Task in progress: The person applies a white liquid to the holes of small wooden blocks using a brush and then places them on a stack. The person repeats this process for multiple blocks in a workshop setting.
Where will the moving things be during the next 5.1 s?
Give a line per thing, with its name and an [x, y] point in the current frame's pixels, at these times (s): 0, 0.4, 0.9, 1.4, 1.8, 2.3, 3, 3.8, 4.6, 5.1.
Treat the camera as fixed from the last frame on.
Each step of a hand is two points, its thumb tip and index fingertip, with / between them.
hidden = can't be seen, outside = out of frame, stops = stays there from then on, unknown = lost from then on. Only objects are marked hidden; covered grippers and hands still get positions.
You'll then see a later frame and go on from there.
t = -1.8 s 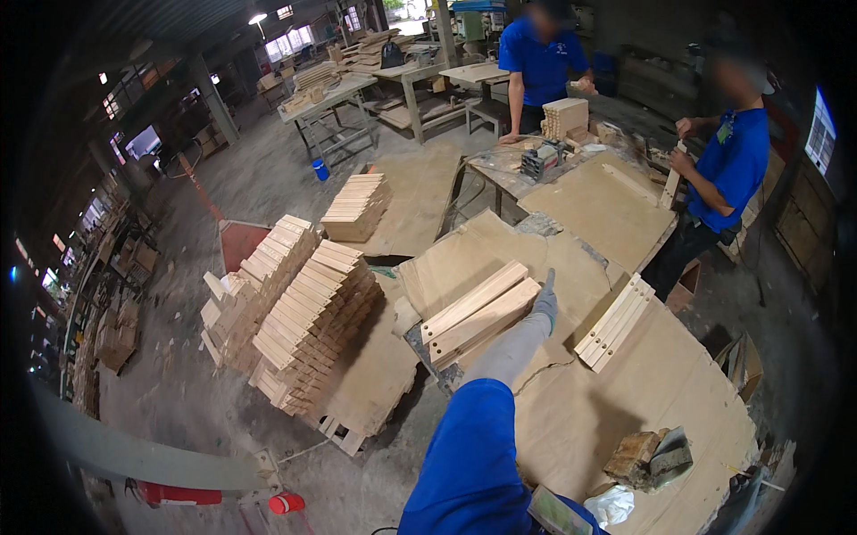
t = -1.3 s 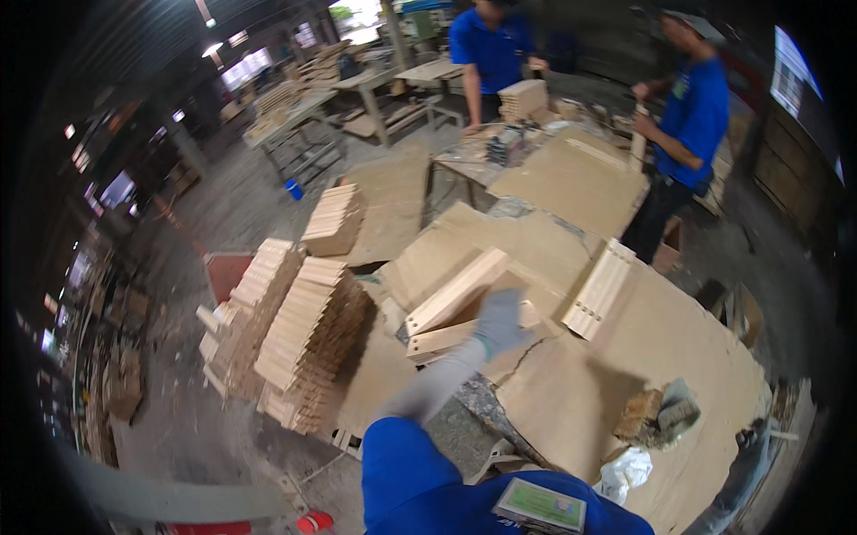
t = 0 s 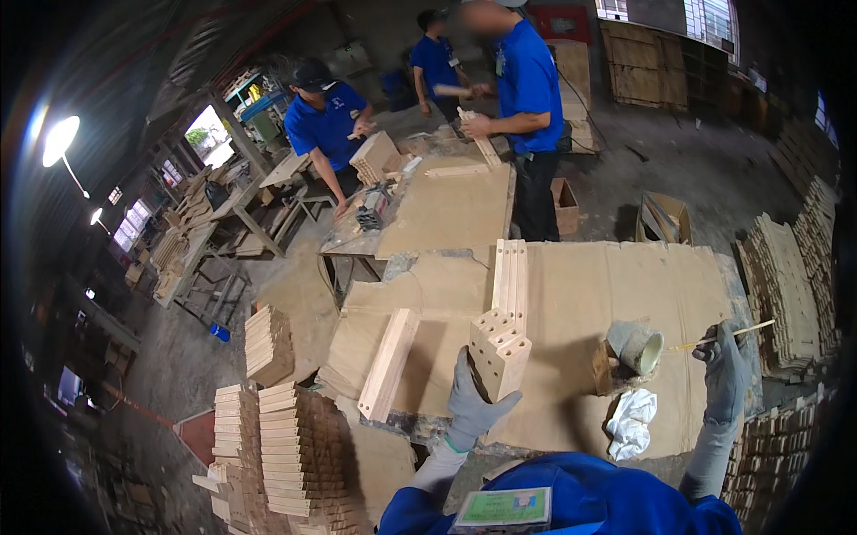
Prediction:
bundle of drilled wooden blocks: [498, 356] [492, 388] [484, 384] [491, 372] [487, 363] [452, 380] [456, 375] [518, 404] [554, 380] [553, 382]
thin wooden glue stick: [720, 336] [721, 355] [654, 365] [605, 396] [568, 416] [538, 425] [660, 423] [689, 370] [673, 370] [651, 408]
left hand: [516, 394]/[463, 348] [522, 407]/[479, 374] [463, 378]/[465, 344] [424, 351]/[464, 306] [424, 337]/[463, 313] [439, 351]/[464, 335] [497, 405]/[501, 396] [557, 432]/[543, 372] [587, 401]/[584, 351] [593, 400]/[587, 347]
right hand: [727, 327]/[721, 324] [725, 346]/[720, 344] [644, 367]/[629, 346] [574, 371]/[531, 389] [528, 427]/[530, 378] [499, 446]/[532, 392] [649, 407]/[647, 381] [682, 370]/[677, 367] [659, 363]/[655, 365] [642, 395]/[642, 388]

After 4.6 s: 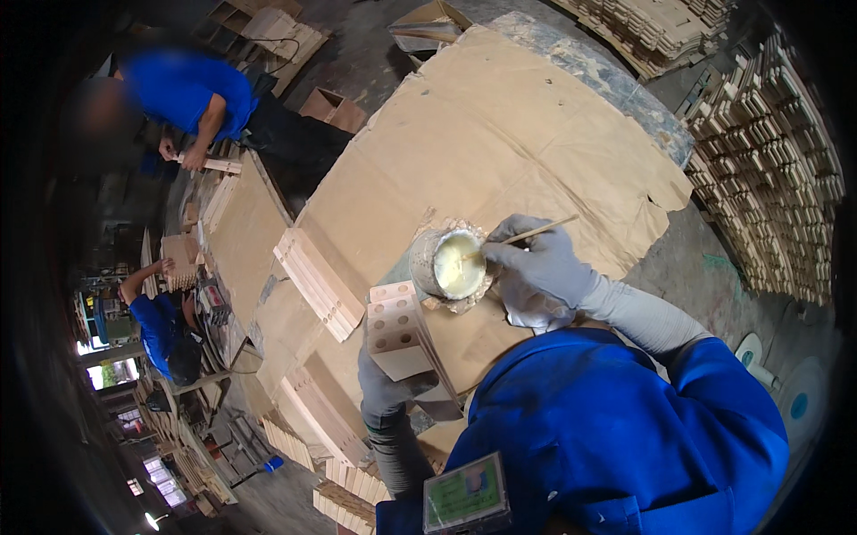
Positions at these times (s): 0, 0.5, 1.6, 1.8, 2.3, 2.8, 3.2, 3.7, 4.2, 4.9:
bundle of drilled wooden blocks: [408, 348] [415, 344] [394, 363] [398, 391] [403, 379] [454, 394] [460, 391] [458, 382] [460, 379] [464, 374]
thin wooden glue stick: [522, 237] [527, 309] [545, 260] [524, 223] [517, 177] [454, 256] [448, 252] [469, 237] [450, 249] [452, 257]
left hand: [433, 378]/[395, 316] [447, 360]/[396, 306] [422, 390]/[375, 344] [410, 407]/[369, 373] [409, 411]/[378, 355] [477, 442]/[433, 353] [483, 440]/[439, 349] [482, 426]/[435, 344] [484, 420]/[438, 340] [486, 408]/[440, 332]
right hand: [491, 253]/[493, 250] [499, 309]/[495, 297] [507, 276]/[507, 267] [512, 233]/[508, 234] [500, 179]/[502, 181] [425, 322]/[446, 301] [431, 322]/[450, 305] [442, 299]/[456, 287] [435, 315]/[450, 298] [442, 317]/[441, 297]

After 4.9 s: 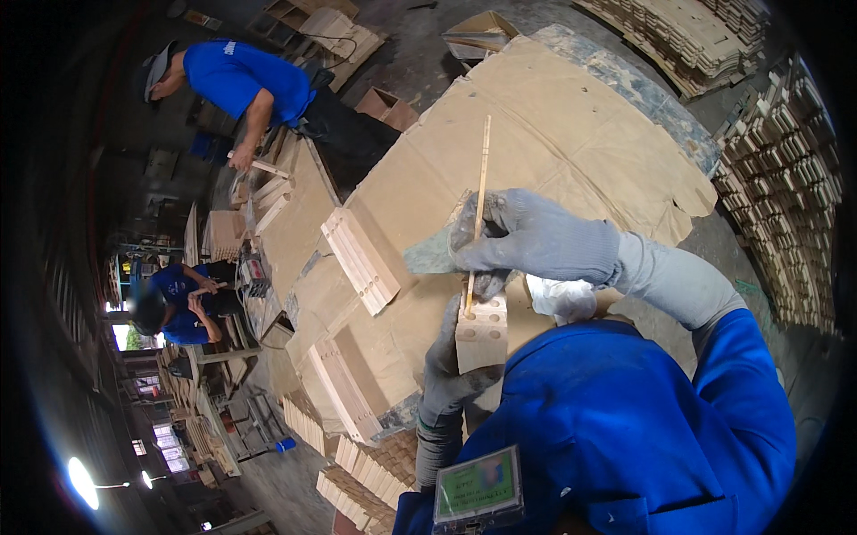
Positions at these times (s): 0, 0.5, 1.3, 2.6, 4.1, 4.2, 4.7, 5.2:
bundle of drilled wooden blocks: [482, 340] [466, 334] [447, 305] [432, 328] [440, 328] [446, 319] [453, 311] [451, 331]
thin wooden glue stick: [478, 214] [495, 200] [555, 229] [557, 216] [553, 251] [555, 254] [560, 228] [560, 214]
left hand: [498, 373]/[465, 300] [476, 361]/[448, 307] [454, 327]/[428, 280] [446, 354]/[419, 306] [446, 346]/[420, 301] [454, 328]/[432, 294] [469, 335]/[432, 283] [468, 357]/[432, 300]
right hand: [464, 263]/[466, 250] [472, 226]/[479, 225] [538, 245]/[531, 225] [549, 211]/[545, 218] [526, 264]/[526, 252] [532, 261]/[530, 248] [544, 236]/[540, 230] [554, 207]/[551, 215]

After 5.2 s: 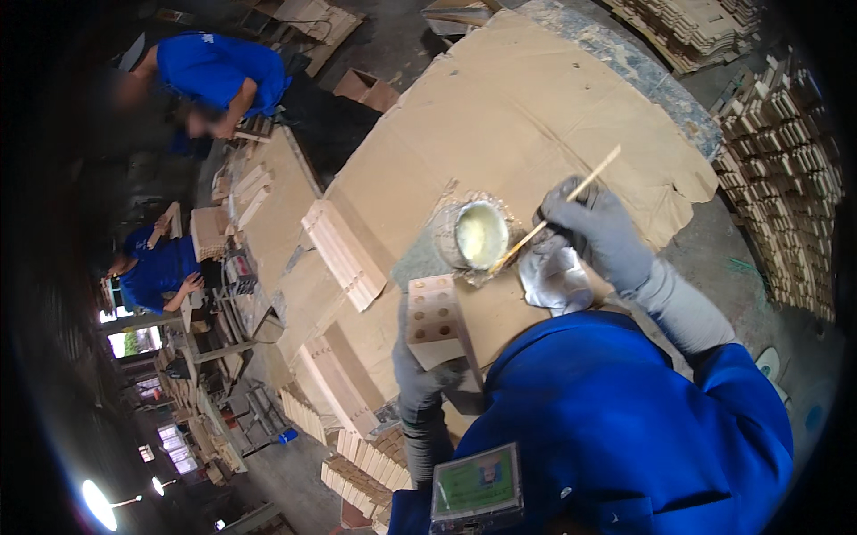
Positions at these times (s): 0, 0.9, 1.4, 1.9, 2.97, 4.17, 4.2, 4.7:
bundle of drilled wooden blocks: [441, 334] [459, 350] [419, 347] [438, 314] [433, 330] [457, 346] stops
thin wooden glue stick: [556, 209] [475, 221] [533, 180] [544, 246] [543, 206] [462, 214] [464, 213] [469, 236]
left hand: [460, 363]/[419, 300] [481, 393]/[440, 315] [424, 372]/[406, 322] [452, 338]/[420, 283] [454, 353]/[408, 298] [484, 375]/[443, 307] stops
right hand: [548, 201]/[545, 208] [460, 272]/[463, 262] [515, 197]/[514, 199] [524, 270]/[519, 255] [534, 208]/[534, 212] [442, 264]/[457, 254] [442, 261]/[458, 251] [450, 295]/[455, 277]

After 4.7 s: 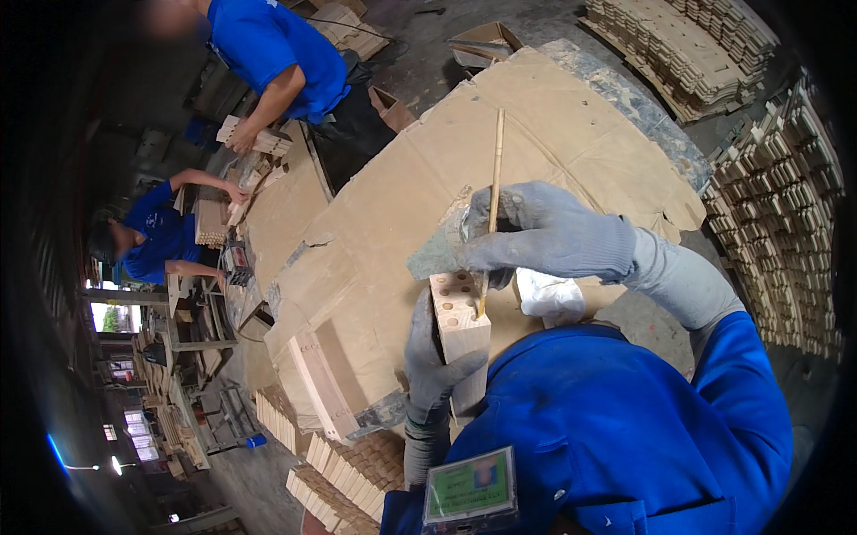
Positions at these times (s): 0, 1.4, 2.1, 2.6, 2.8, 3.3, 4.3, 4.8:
bundle of drilled wooden blocks: [462, 332] [466, 331] [472, 332] [417, 326] [404, 338] [390, 367] [336, 262] [336, 262]
thin wooden glue stick: [491, 213] [505, 199] [491, 210] [527, 146] [525, 161] [541, 150] [594, 142] [589, 148]
left hand: [484, 355]/[447, 290] [490, 352]/[447, 288] [495, 355]/[458, 293] [459, 347]/[386, 304] [446, 349]/[358, 329] [432, 366]/[380, 356] [348, 291]/[306, 294] [338, 373]/[316, 369]
right hand: [471, 261]/[473, 250] [479, 214]/[490, 222] [474, 255]/[468, 239] [508, 163]/[503, 153] [515, 160]/[511, 152] [535, 144]/[528, 140] [581, 139]/[577, 136] [570, 155]/[567, 149]

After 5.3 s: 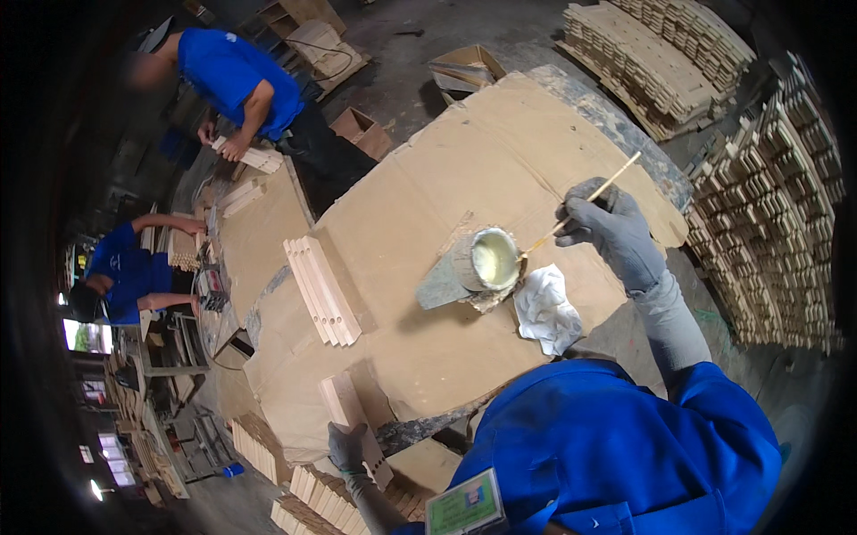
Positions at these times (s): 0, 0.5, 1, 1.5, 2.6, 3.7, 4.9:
thin wooden glue stick: [580, 203] [548, 261] [567, 258] [565, 289] [553, 220] stops
single drilled wooden block: [349, 427] [399, 342] [455, 309] [454, 312] [493, 361] [504, 357] [494, 357]
left hand: [363, 428]/[340, 425] [426, 365]/[399, 325] [467, 346]/[440, 303] [472, 348]/[448, 314] [481, 388]/[476, 373] [492, 390]/[482, 374] [479, 391]/[476, 375]
right hand: [575, 201]/[569, 197] [526, 266]/[528, 262] [553, 279]/[547, 261] [551, 293]/[545, 288] [536, 238]/[537, 246] [530, 238]/[537, 248] [538, 265]/[541, 253]

